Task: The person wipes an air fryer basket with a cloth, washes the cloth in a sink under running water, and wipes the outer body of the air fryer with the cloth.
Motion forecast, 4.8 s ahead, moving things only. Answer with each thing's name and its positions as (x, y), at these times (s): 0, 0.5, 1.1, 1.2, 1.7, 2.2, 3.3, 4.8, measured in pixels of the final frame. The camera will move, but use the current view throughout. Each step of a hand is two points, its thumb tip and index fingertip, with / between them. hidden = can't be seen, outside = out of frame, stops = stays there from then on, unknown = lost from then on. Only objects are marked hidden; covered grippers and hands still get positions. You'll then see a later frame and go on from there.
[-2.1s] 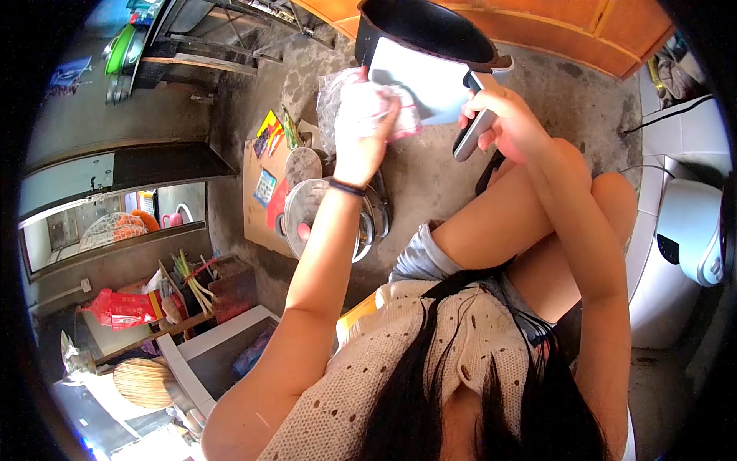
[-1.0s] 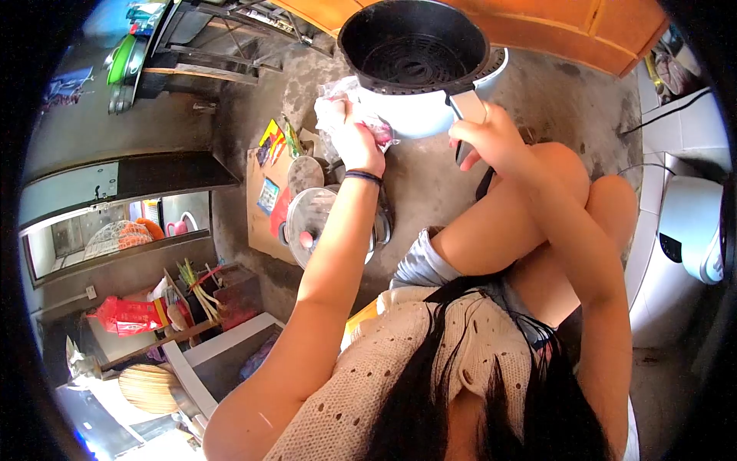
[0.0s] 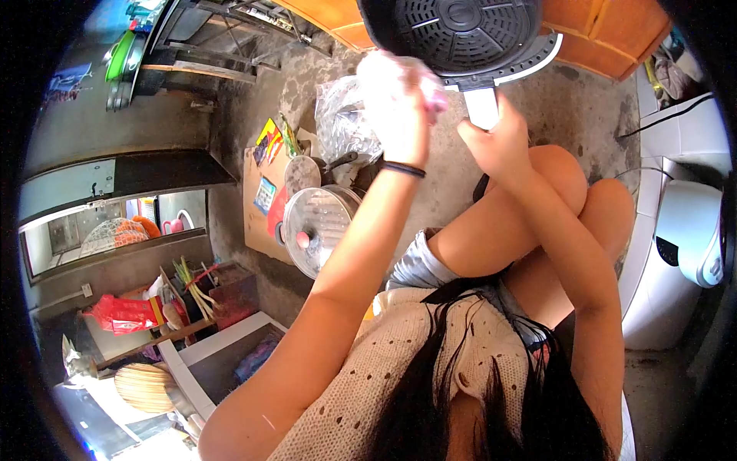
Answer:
black air fryer basket with pale blue front: (455, 32) (474, 25) (463, 25) (461, 26) (441, 34) (420, 43) (407, 53) (419, 88)
pink and white cloth: (397, 83) (351, 82) (388, 77) (391, 77) (352, 66) (382, 104) (332, 151) (408, 155)
left hand: (414, 68)/(392, 57) (344, 66)/(341, 66) (401, 65)/(397, 55) (406, 65)/(401, 56) (366, 73)/(355, 61) (386, 113)/(387, 94) (342, 157)/(333, 144) (384, 125)/(413, 126)
right hand: (464, 117)/(474, 100) (474, 108)/(481, 101) (467, 112)/(478, 101) (466, 112)/(479, 99) (468, 120)/(480, 103) (459, 126)/(471, 108) (457, 135)/(466, 114) (422, 158)/(424, 133)

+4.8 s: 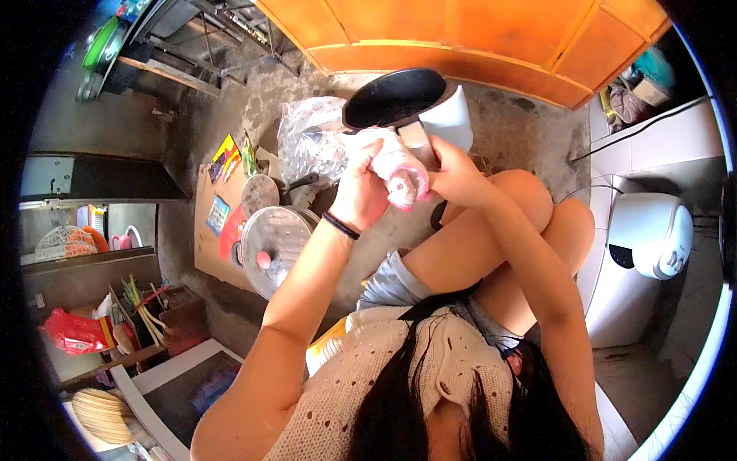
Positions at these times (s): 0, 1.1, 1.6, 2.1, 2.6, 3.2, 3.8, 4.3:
black air fryer basket with pale blue front: (409, 109) (366, 151) (356, 133) (375, 118) (376, 122) (389, 111) (419, 119) (421, 119)
pink and white cloth: (397, 171) (393, 141) (444, 179) (401, 179) (442, 162) (450, 166) (460, 161) (481, 141)
left hand: (378, 140)/(403, 144) (318, 149)/(378, 141) (307, 136)/(347, 135) (320, 135)/(354, 138) (321, 143)/(349, 143) (328, 132)/(349, 134) (354, 135)/(382, 146) (349, 136)/(381, 149)
right hand: (407, 174)/(408, 152) (399, 121)/(399, 91) (449, 171)/(448, 156) (392, 173)/(404, 154) (460, 144)/(447, 143) (468, 146)/(452, 147) (461, 173)/(464, 155) (433, 180)/(426, 164)

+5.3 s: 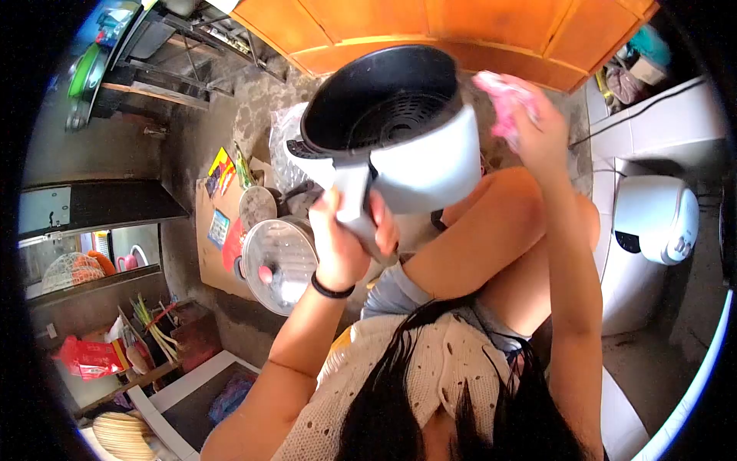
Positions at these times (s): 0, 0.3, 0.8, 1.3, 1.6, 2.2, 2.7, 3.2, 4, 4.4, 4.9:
black air fryer basket with pale blue front: (388, 124) (395, 116) (388, 100) (377, 100) (382, 93) (432, 110) (478, 152) (449, 149) (452, 153) (424, 123) (433, 127)
pink and white cloth: (507, 106) (510, 125) (444, 159) (570, 147) (480, 187) (553, 152) (539, 42) (537, 147) (470, 69) (491, 53) (506, 98)
left hand: (319, 184)/(372, 215) (367, 213)/(392, 230) (381, 212)/(397, 220) (342, 236)/(363, 252) (364, 240)/(362, 251) (341, 236)/(364, 245) (400, 284)/(387, 262) (329, 235)/(349, 231) (376, 264)/(345, 230) (367, 246)/(330, 224) (369, 229)/(318, 210)
right hand: (511, 97)/(503, 81) (518, 110)/(505, 92) (465, 196)/(448, 168) (572, 140)/(566, 120) (479, 180)/(465, 167) (557, 159)/(554, 153) (519, 102)/(518, 90) (543, 146)/(531, 151) (469, 55)/(462, 40) (491, 58)/(480, 42) (499, 177)/(498, 167)

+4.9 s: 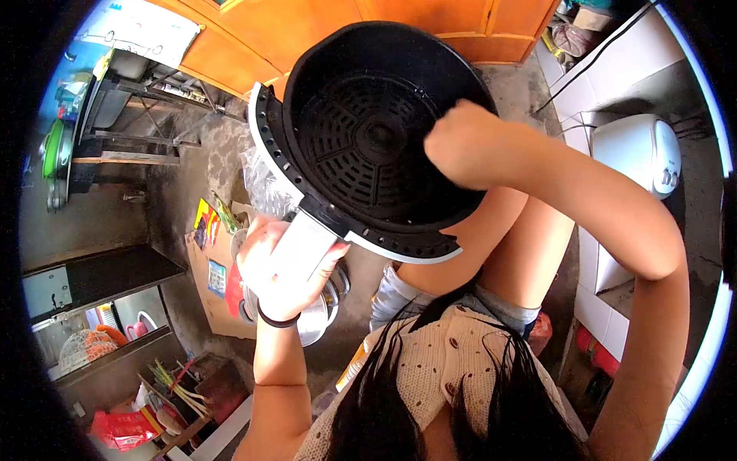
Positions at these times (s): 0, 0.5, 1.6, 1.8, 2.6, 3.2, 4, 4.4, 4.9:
black air fryer basket with pale blue front: (383, 136) (330, 136) (251, 176) (297, 148) (317, 37) (225, 46) (293, 9) (265, 28) (296, 15)
pink and white cloth: (445, 89) (467, 129) (507, 181) (545, 206) (473, 124) outside (181, 144) (228, 131) (247, 88)
left hand: (348, 246)/(297, 241) (315, 225)/(288, 224) (274, 389)/(231, 359) (249, 357)/(229, 323) (304, 168)/(293, 135) (257, 119)/(257, 100) (291, 122)/(280, 101) (294, 126)/(279, 115) (318, 123)/(286, 91)
right hand: (462, 164)/(460, 155) (485, 104)/(462, 95) (481, 113)/(397, 107) (532, 147)/(465, 103) (443, 60)/outside outside (171, 111)/(163, 85) (265, 153)/(233, 156) (255, 85)/(232, 69)

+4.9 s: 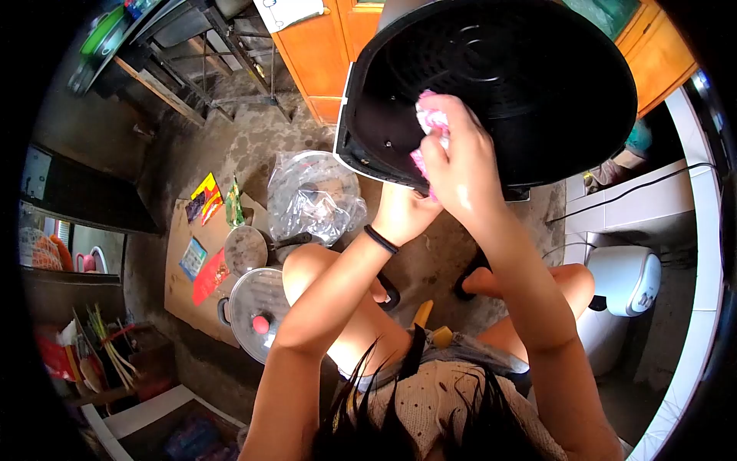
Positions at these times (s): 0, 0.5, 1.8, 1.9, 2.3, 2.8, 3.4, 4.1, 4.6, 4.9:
black air fryer basket with pale blue front: (489, 92) (491, 100) (471, 96) (454, 94) (450, 92) (408, 93) (411, 76) (351, 80) (405, 100) (396, 106)
pink and white cloth: (432, 129) (446, 128) (432, 154) (408, 163) (530, 136) (542, 173) (467, 124) (592, 107) outside outside
left hand: (452, 190)/(443, 148) (429, 189)/(428, 169) (437, 182)/(427, 148) (439, 178)/(433, 155) (432, 176)/(414, 158) (422, 156)/(428, 158) (409, 169)/(438, 158) (381, 210)/(424, 157) (412, 221)/(441, 168) (432, 226)/(453, 174)
right hand: (439, 132)/(430, 101) (454, 139)/(453, 122) (439, 162)/(433, 145) (418, 179)/(410, 163) (537, 155)/(534, 147) (554, 165)/(563, 154) (484, 186)/(481, 171) (608, 108)/(608, 89) outside outside

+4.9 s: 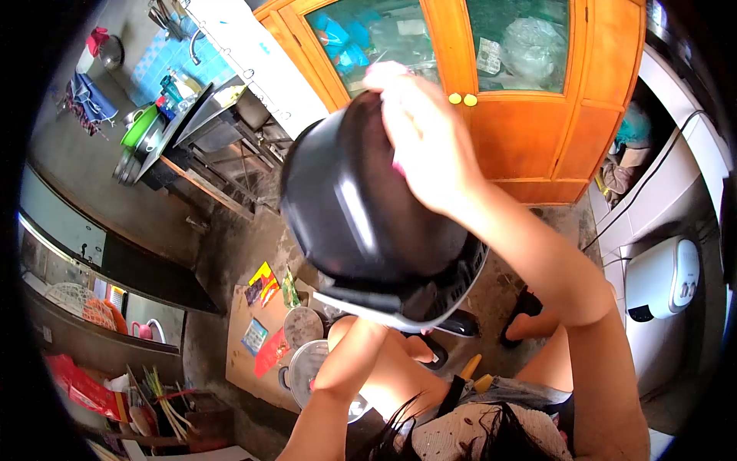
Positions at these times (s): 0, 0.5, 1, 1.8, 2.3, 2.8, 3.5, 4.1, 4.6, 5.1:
black air fryer basket with pale blue front: (374, 207) (375, 209) (395, 207) (446, 233) (445, 242) (418, 209) hidden hidden hidden hidden
pink and white cloth: (387, 104) (409, 131) (484, 197) (518, 224) (504, 238) (539, 254) hidden hidden hidden outside
left hand: (414, 286)/(428, 245) (418, 286)/(425, 248) (425, 282)/(424, 248) (461, 290)/(460, 294) (475, 277)/(469, 289) (461, 292)/(444, 304) unknown
right hand: (386, 102)/(374, 84) (393, 88)/(385, 75) (485, 164)/(471, 161) (525, 202)/(513, 205) (502, 218)/(492, 223) (533, 221)/(524, 237) unknown

